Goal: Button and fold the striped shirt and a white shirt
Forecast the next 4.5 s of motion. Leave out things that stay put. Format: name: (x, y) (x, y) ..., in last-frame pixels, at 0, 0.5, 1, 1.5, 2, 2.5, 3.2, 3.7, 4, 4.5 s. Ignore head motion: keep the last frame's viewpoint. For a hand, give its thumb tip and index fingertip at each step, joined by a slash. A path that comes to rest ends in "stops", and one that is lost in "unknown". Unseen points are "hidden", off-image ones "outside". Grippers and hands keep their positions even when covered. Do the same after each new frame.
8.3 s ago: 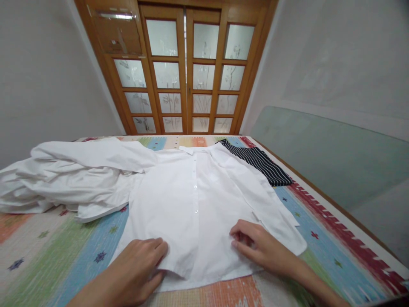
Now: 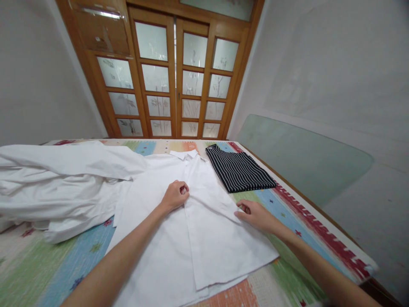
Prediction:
left hand: (185, 193)/(188, 193) (185, 187)/(187, 186) (186, 190)/(186, 187) (185, 189)/(186, 187) (185, 190)/(187, 182) (186, 191)/(195, 182) (184, 187)/(190, 179) stops
right hand: (236, 212)/(236, 210) (214, 205)/(220, 218) (214, 183)/(214, 180) (220, 169)/(217, 169) (214, 173)/(210, 170) (195, 188)/(192, 188) (206, 178)/(209, 179) (211, 175)/(214, 177) (208, 180)/(211, 177) (216, 169)/(217, 172)

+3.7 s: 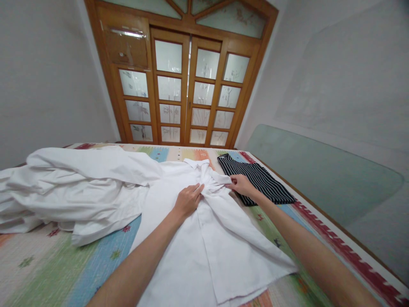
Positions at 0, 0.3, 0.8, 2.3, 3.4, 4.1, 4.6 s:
right hand: (226, 186)/(229, 187) (223, 190)/(226, 188) (232, 180)/(232, 183) (248, 172)/(246, 174) unknown

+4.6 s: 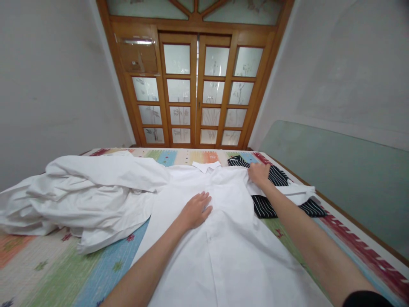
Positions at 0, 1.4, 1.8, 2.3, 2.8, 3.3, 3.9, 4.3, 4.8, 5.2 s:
white button-up shirt: (207, 222) (207, 217) (207, 220) (209, 226) (213, 228) (208, 227) (208, 228) (207, 229) (207, 229) (211, 231)
left hand: (211, 208)/(212, 199) (210, 202)/(207, 193) (202, 197)/(201, 189) (209, 207)/(211, 200) (213, 205)/(213, 200) (199, 202)/(201, 201) (202, 208)/(207, 207) (203, 208)/(207, 207) (203, 209)/(208, 209) (208, 215)/(214, 214)
right hand: (249, 167)/(250, 168) (204, 176)/(205, 168) (209, 196)/(208, 185) (255, 274)/(244, 238) (306, 273)/(298, 261) (296, 304)/(282, 290) (256, 242)/(252, 239) (251, 244)/(254, 247) (272, 238)/(274, 245) (283, 246)/(292, 259)

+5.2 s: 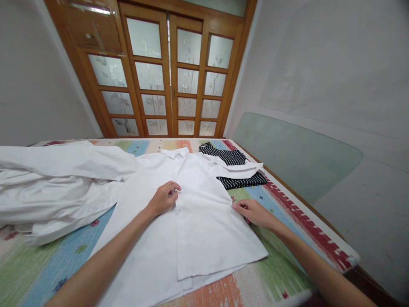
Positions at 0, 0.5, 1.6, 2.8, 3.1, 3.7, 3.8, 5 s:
left hand: (175, 194)/(181, 192) (176, 199)/(182, 199) (176, 200)/(183, 200) (182, 205)/(186, 197) (185, 206)/(187, 191) (176, 197)/(184, 189) stops
right hand: (233, 207)/(239, 215) (232, 209)/(236, 208) (229, 163)/(227, 164) (216, 170)/(223, 156) (224, 191)/(232, 173) (234, 235)/(230, 229) (217, 258)/(216, 252) (194, 293)/(199, 290)

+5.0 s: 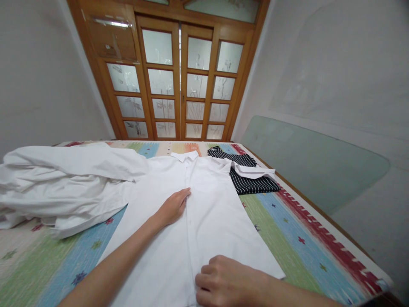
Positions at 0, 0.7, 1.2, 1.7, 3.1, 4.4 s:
white button-up shirt: (189, 211) (188, 209) (190, 205) stops
right hand: (203, 301)/(209, 298) (186, 185)/(188, 190) (187, 165)/(189, 165) (189, 161)/(190, 161) (226, 159)/(224, 156) (233, 149)/(230, 150)

